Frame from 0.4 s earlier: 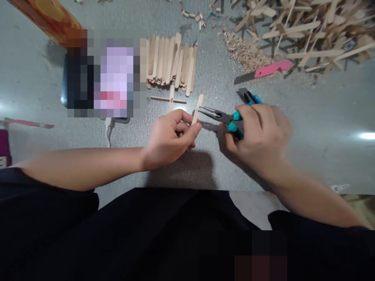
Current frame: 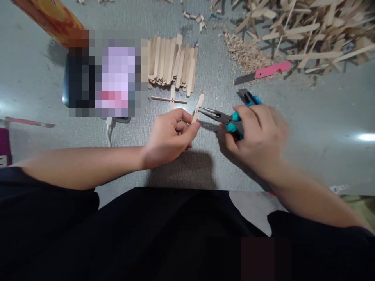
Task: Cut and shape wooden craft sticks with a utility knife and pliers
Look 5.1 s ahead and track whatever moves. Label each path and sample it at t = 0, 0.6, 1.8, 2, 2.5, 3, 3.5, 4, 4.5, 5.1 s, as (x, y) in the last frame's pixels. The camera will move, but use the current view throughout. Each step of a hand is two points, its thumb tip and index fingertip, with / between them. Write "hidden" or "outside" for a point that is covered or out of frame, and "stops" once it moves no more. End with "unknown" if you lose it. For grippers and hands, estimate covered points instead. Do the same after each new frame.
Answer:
teal-handled needle-nose pliers: (227, 119) (227, 120) (229, 120) (229, 121) (231, 124) (232, 125) (237, 116) (231, 122) (234, 120) (234, 119)
right hand: (225, 127)/(227, 111) (228, 128)/(228, 112) (230, 129)/(230, 113) (232, 128)/(232, 112) (229, 131)/(228, 131) (221, 134)/(225, 137) (233, 123)/(231, 120) (238, 130)/(231, 119) (239, 130)/(233, 118) (238, 130)/(232, 116)

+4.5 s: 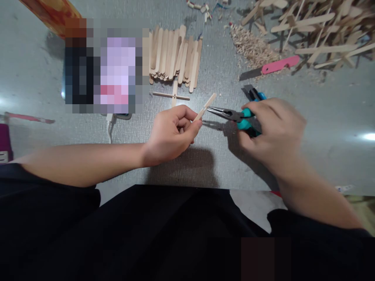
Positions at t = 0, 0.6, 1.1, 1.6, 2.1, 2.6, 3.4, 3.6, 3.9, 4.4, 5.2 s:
teal-handled needle-nose pliers: (237, 117) (237, 116) (234, 123) (235, 119) (234, 135) (236, 117) (235, 122) (233, 137) (237, 118) stops
left hand: (210, 123)/(195, 128) (209, 124)/(196, 127) (210, 123)/(197, 127) (208, 124)/(198, 126) (213, 118)/(196, 125) (212, 121)/(197, 126) (208, 122)/(197, 129) (209, 119)/(195, 125) (211, 121)/(197, 126) (207, 122)/(196, 128) (211, 115)/(201, 126)
right hand: (243, 127)/(236, 115) (241, 127)/(236, 113) (241, 129)/(234, 119) (241, 125)/(235, 114) (242, 136)/(233, 131) (241, 125)/(237, 112) (243, 132)/(237, 124) (241, 135)/(231, 133) (243, 124)/(236, 114) (238, 127)/(232, 114) (237, 128)/(235, 118)

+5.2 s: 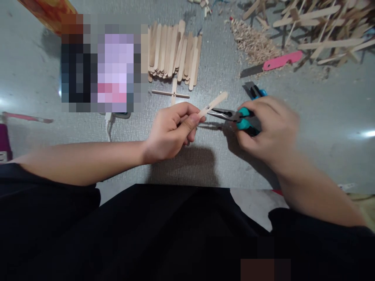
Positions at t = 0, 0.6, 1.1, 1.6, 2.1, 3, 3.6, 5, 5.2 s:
notched wooden craft stick: (210, 107) (213, 120) (214, 126) (214, 128) (205, 104) (208, 134) (235, 116) (253, 122) (255, 121)
teal-handled needle-nose pliers: (237, 116) (236, 124) (238, 127) (240, 128) (236, 107) (242, 113) stops
cross of interlocked craft sticks: (174, 94) (174, 94) (174, 94) (174, 94) (174, 94) (174, 94) (183, 92) (220, 132) (221, 130)
left hand: (211, 114)/(201, 125) (213, 119)/(200, 135) (212, 125)/(200, 140) (222, 127)/(201, 142) (207, 114)/(195, 123) (204, 136)/(197, 131) (174, 91)/(173, 96) (215, 117)/(210, 142) (212, 115)/(210, 141)
right hand: (238, 126)/(236, 116) (234, 130)/(233, 123) (236, 131)/(234, 125) (229, 131)/(233, 126) (227, 115)/(235, 103) (211, 141)/(214, 138) (228, 118)/(231, 114) (223, 129)/(233, 129) (225, 128)/(236, 128)

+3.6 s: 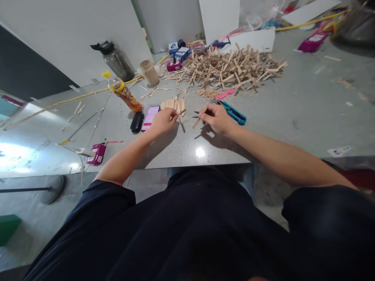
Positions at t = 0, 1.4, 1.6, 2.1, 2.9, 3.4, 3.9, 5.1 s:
notched wooden craft stick: (200, 116) (206, 115) (206, 114) (206, 114) (201, 116) (198, 115) (202, 116) (204, 110)
cross of interlocked craft sticks: (179, 117) (192, 122) (192, 121) (192, 121) (187, 118) (193, 120) (196, 120) (200, 115)
left hand: (176, 119)/(176, 121) (195, 122)/(192, 130) (194, 122)/(191, 130) (197, 121)/(189, 127) (193, 115)/(187, 124) (198, 118)/(193, 128) (198, 113)/(196, 118) (200, 111)/(199, 122)

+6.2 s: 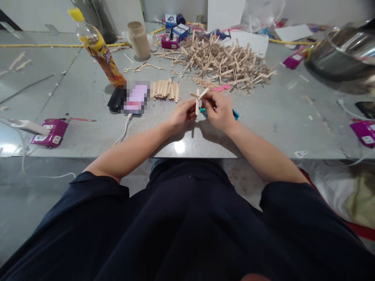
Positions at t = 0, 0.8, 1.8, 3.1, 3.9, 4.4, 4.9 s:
notched wooden craft stick: (202, 95) (204, 99) (206, 96) (206, 100) (204, 106) (204, 102) (205, 95)
cross of interlocked craft sticks: (197, 100) (199, 103) (201, 100) (200, 104) (198, 108) (198, 106) (199, 101)
left hand: (198, 96)/(193, 110) (200, 99)/(194, 113) (201, 103)/(200, 109) (200, 108)/(199, 113) (200, 112)/(196, 116) (207, 106)/(197, 115) (204, 98)/(197, 109)
right hand: (203, 102)/(198, 102) (202, 103)/(200, 109) (206, 104)/(199, 105) (199, 109)/(200, 110) (199, 111)/(198, 116) (197, 110)/(201, 112) (199, 102)/(204, 106)

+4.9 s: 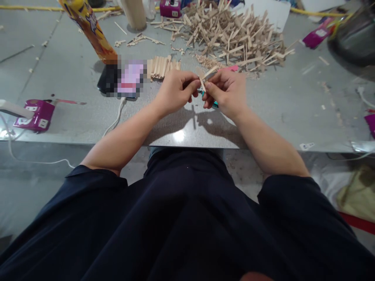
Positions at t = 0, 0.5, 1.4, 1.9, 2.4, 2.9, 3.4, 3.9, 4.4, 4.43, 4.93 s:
notched wooden craft stick: (209, 74) (203, 87) (202, 76) (190, 68) (198, 66) (204, 78) (203, 79) (202, 78) (205, 92) stops
cross of interlocked craft sticks: (202, 83) (182, 83) (182, 90) (182, 94) (182, 94) hidden hidden hidden hidden hidden hidden
blue utility knife: hidden (243, 100) (234, 95) (231, 93) (226, 90) (219, 85) (219, 85) (217, 86) (216, 92) stops
left hand: (207, 79)/(198, 93) (183, 84)/(173, 88) (196, 86)/(194, 86) (188, 76)/(182, 76) (199, 77)/(191, 75) (210, 76)/(195, 86) (213, 77)/(195, 87) (212, 76)/(194, 86) (212, 97)/(192, 96) (213, 98)/(192, 97) (215, 100)/(195, 99)
right hand: (201, 83)/(207, 90) (198, 85)/(203, 90) (206, 77)/(214, 82) (217, 90)/(230, 84) unknown

